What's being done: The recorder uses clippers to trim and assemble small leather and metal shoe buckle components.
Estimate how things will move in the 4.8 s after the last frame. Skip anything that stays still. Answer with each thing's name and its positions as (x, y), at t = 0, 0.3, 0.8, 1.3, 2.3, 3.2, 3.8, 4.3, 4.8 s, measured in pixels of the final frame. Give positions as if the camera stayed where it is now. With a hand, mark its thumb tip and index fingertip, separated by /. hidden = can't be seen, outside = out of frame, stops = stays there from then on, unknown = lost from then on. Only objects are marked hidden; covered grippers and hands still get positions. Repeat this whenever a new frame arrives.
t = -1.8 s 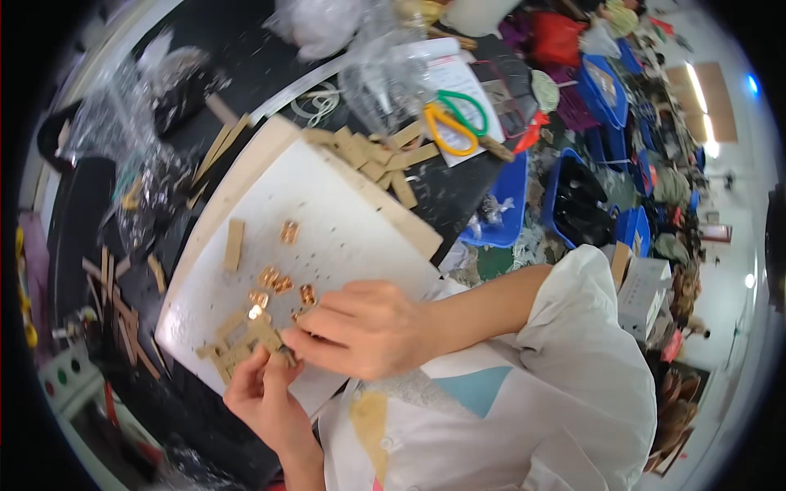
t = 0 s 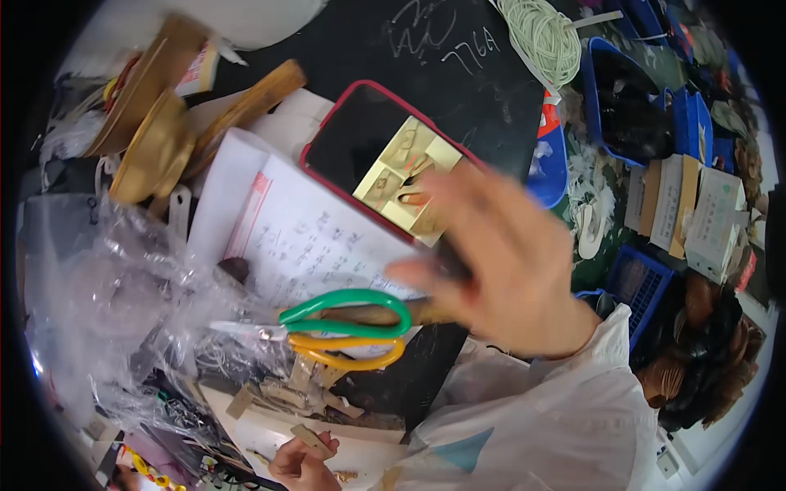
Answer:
red-handled thread clippers: hidden hidden outside outside (302, 465) (310, 484) (302, 485) outside outside
tan leather strip with gold buckle: (312, 442) (305, 434) (313, 481) outside (230, 448) (226, 455) stops
folded tan leather strip: (287, 473) (287, 473) (287, 473) (287, 473) (287, 473) (282, 467) (279, 463) outside outside
gold metal buckle: (298, 473) (298, 473) (298, 473) (298, 473) (298, 473) (289, 478) (301, 481) outside outside
left hand: (311, 445)/(308, 437) (298, 456)/(293, 441) outside/(302, 487) outside (240, 465)/(234, 463) (289, 483)/(282, 480) (284, 472)/(274, 470) outside outside
right hand: (415, 272)/(440, 182) (409, 202)/(433, 103) (345, 490)/outside outside (301, 463)/(292, 459) (303, 473)/(283, 482) (306, 486)/(298, 480) outside outside

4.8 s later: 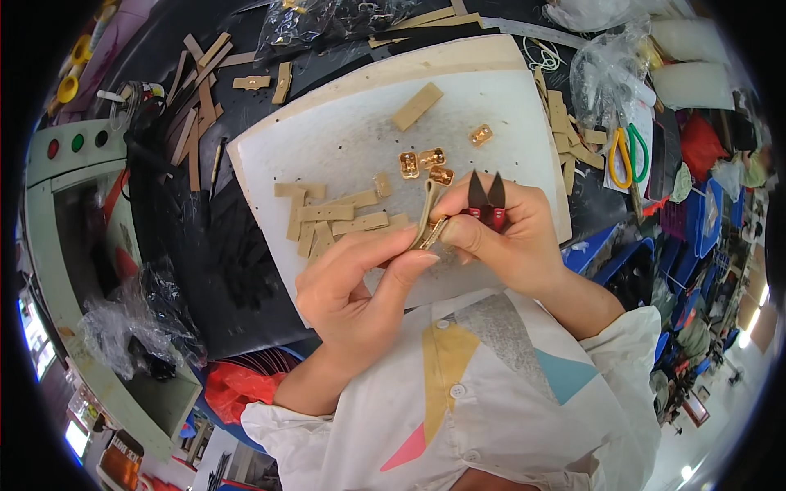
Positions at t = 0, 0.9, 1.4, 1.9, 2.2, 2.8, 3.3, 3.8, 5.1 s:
red-handled thread clippers: (486, 204) (485, 202) (496, 212) (478, 187) (468, 196) (477, 203) (496, 225) (469, 239) (493, 238)
folded tan leather strip: (424, 218) (423, 253) (426, 248) (421, 235) (417, 230) (419, 232) (441, 242) (431, 222) (434, 238)
gold metal buckle: (434, 233) (431, 256) (421, 251) (426, 238) (422, 230) (422, 233) (432, 242) hidden hidden
left hand: (425, 258)/(405, 235) (406, 264)/(408, 232) (416, 268)/(412, 232) (406, 251)/(405, 227) (398, 238)/(398, 219) (405, 238)/(401, 230) (427, 261)/(432, 235) (418, 240)/(425, 216) (428, 248)/(428, 220)
right hand: (441, 235)/(435, 213) (457, 249)/(438, 241) (459, 249)/(434, 237) (451, 220)/(449, 231) (443, 223)/(433, 225) (444, 229)/(436, 228) (458, 248)/(446, 203) (463, 253)/(468, 226) (480, 240)/(451, 213)

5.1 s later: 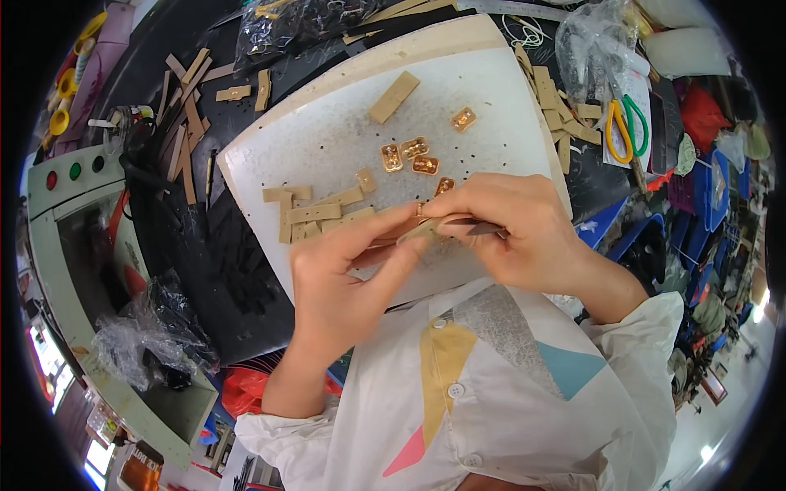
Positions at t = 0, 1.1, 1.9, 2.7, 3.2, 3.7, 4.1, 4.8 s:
red-handled thread clippers: (480, 226) (500, 191) (492, 170) (510, 83) (443, 224) (464, 159) (469, 197) (479, 239)
folded tan leather strip: (421, 230) (415, 197) (418, 213) (260, 115) stops
folded tan leather strip: (287, 193) (287, 193) (287, 193) (287, 193) (287, 193) (297, 192) (347, 194) (398, 216)
wide tan leather strip: (394, 97) (394, 97) (394, 97) (471, 74) hidden hidden hidden hidden
gold metal buckle: hidden (419, 193) (428, 210) hidden hidden hidden hidden hidden
gold metal buckle: hidden hidden hidden hidden (401, 216) (411, 192) (392, 240) (398, 244)
left hand: (413, 241)/(410, 212) (399, 225)/(389, 198) (389, 202)/(409, 193) (306, 134)/(294, 116) (388, 220)/(385, 179) (271, 202)/(278, 183) (322, 213)/(327, 193) (364, 256)/(369, 227)
right hand: (469, 228)/(431, 203) (461, 210)/(454, 206) (447, 193)/(454, 218) (489, 87)/(486, 67) (443, 214)/(386, 200) (426, 191)/(424, 187) (410, 232)/(400, 213) (427, 237)/(408, 221)

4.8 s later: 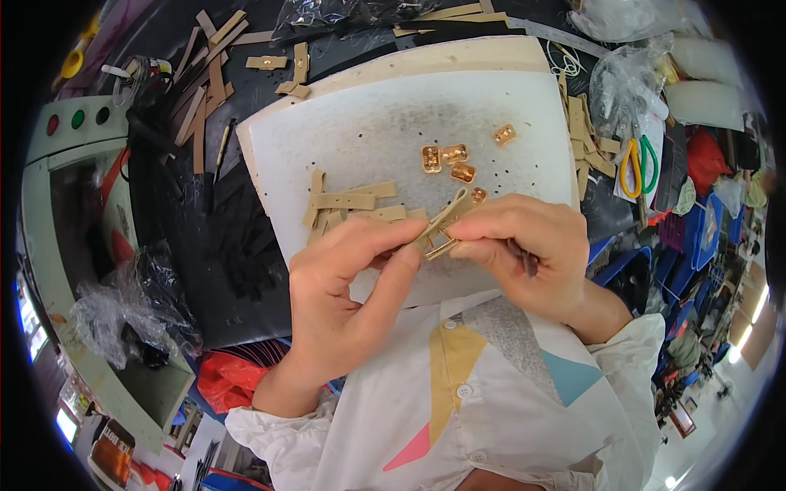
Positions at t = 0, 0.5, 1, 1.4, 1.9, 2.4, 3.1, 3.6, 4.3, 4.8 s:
red-handled thread clippers: (522, 254) (516, 229) (510, 218) (495, 228) (510, 188) (518, 189) (487, 235) (498, 210) (489, 229) (512, 213)
folded tan leather strip: (443, 220) (427, 232) (427, 255) (435, 251) (439, 230) (458, 224) (451, 204) (426, 183) (435, 202) (447, 213)
gold metal buckle: (442, 248) (431, 248) (418, 275) (426, 257) (443, 229) (451, 217) hidden hidden hidden hidden
left hand: (403, 256)/(413, 227) (427, 259)/(417, 230) (411, 279)/(405, 249) (416, 271)/(408, 244) (417, 242)/(422, 221) (432, 255)/(436, 231) (435, 227)/(437, 205) (430, 203)/(429, 179) (425, 221)/(426, 193) (427, 234)/(425, 200)
right hand: (468, 245)/(459, 227) (459, 243)/(462, 212) (465, 251)/(456, 253) (453, 264)/(455, 254) (475, 212)/(455, 216) (475, 212)/(458, 197) (488, 241)/(483, 220) (453, 225)/(460, 193) (474, 245)/(478, 216) (482, 217)/(480, 232)

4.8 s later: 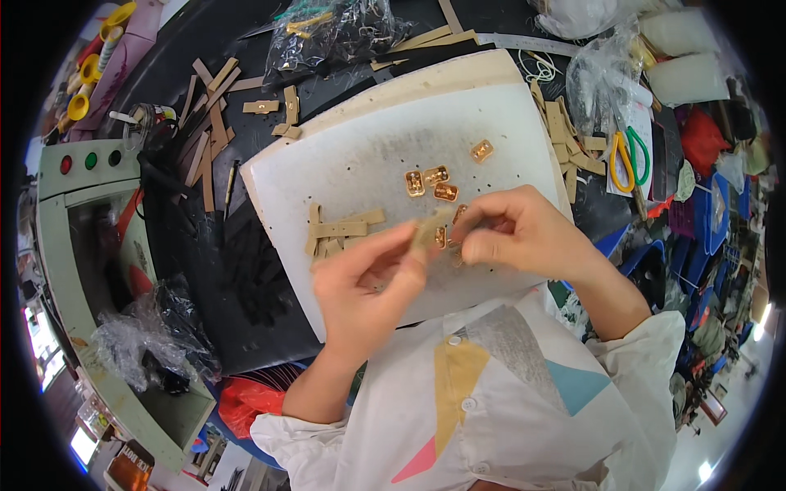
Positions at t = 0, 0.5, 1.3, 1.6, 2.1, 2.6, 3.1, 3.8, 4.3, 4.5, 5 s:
red-handled thread clippers: (489, 223) (482, 202) (420, 193) (442, 207) (460, 230) (474, 201) (469, 207) (456, 197) (463, 192) (459, 190) (475, 185)
folded tan leather strip: (429, 231) (444, 235) (301, 106) stops
folded tan leather strip: (339, 230) (339, 230) (339, 230) (343, 209) (396, 225) (406, 240) (406, 248) (408, 252) (409, 229) (409, 231) (429, 228)
gold metal buckle: hidden (438, 238) (301, 106) stops
gold metal buckle: (414, 183) (414, 183) (402, 212) (396, 228) (399, 248) (408, 259) (404, 254) (413, 254) (410, 231) (410, 234) (423, 222)
left hand: (410, 252)/(405, 221) (416, 245)/(417, 224) (285, 194)/(284, 181) (328, 231)/(334, 213) (372, 261)/(374, 230) (405, 267)/(388, 242) (404, 267)/(390, 249) (395, 265)/(397, 242) (360, 233)/(388, 226) (382, 241)/(393, 227) (412, 256)/(404, 238)
right hand: (458, 230)/(461, 245) (458, 221)/(445, 231) (434, 196)/(407, 177) (412, 236)/(403, 221) (412, 252)/(408, 229) (427, 225)/(422, 204) (427, 239)/(420, 241) (433, 230)/(425, 251) (422, 225)/(423, 220) (424, 225)/(422, 225) (438, 216)/(429, 206)

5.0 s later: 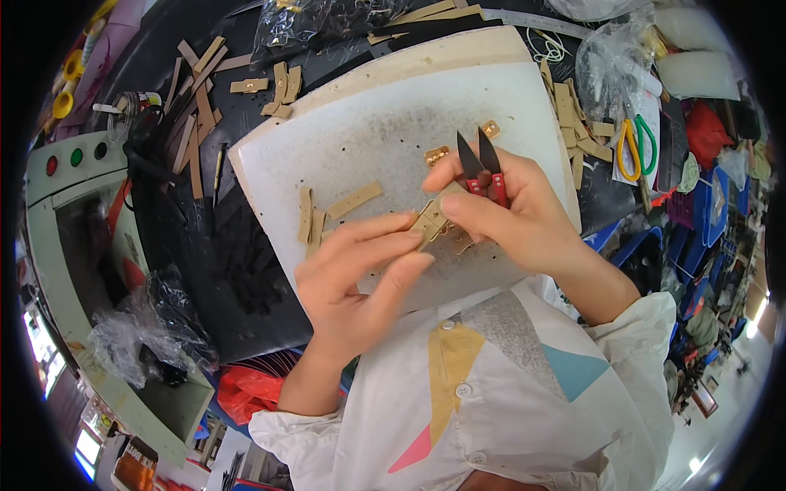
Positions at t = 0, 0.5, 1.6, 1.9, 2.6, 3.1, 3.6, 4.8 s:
red-handled thread clippers: (484, 172) (469, 211) (510, 198) (461, 183) (497, 174) (447, 172) (436, 149) (465, 211)
folded tan leather strip: (434, 217) (412, 216) (427, 218) (441, 219) (402, 200) (313, 71) stops
folded tan leather strip: (305, 214) (305, 214) (305, 214) (305, 214) (305, 214) (305, 214) (300, 205) (397, 220)
gold metal buckle: (427, 211) hidden (422, 210) (397, 176) (340, 104) (313, 71) stops
gold metal buckle: (437, 155) (437, 155) (437, 155) (437, 155) (437, 155) (420, 148) (413, 125) (407, 238)
left hand: (415, 247)/(406, 228) (401, 234)/(405, 212) (417, 242)/(418, 197) (421, 245)/(423, 216) (393, 204)/(388, 185) (275, 175)/(269, 167) (297, 224)/(292, 206) (404, 260)/(381, 226)
right hand: (444, 204)/(433, 193) (456, 227)/(451, 174) (463, 209)/(449, 185) (454, 208)/(444, 164) (472, 198)/(458, 191) (455, 169)/(426, 150) (447, 152)/(412, 122) (419, 235)/(415, 213)

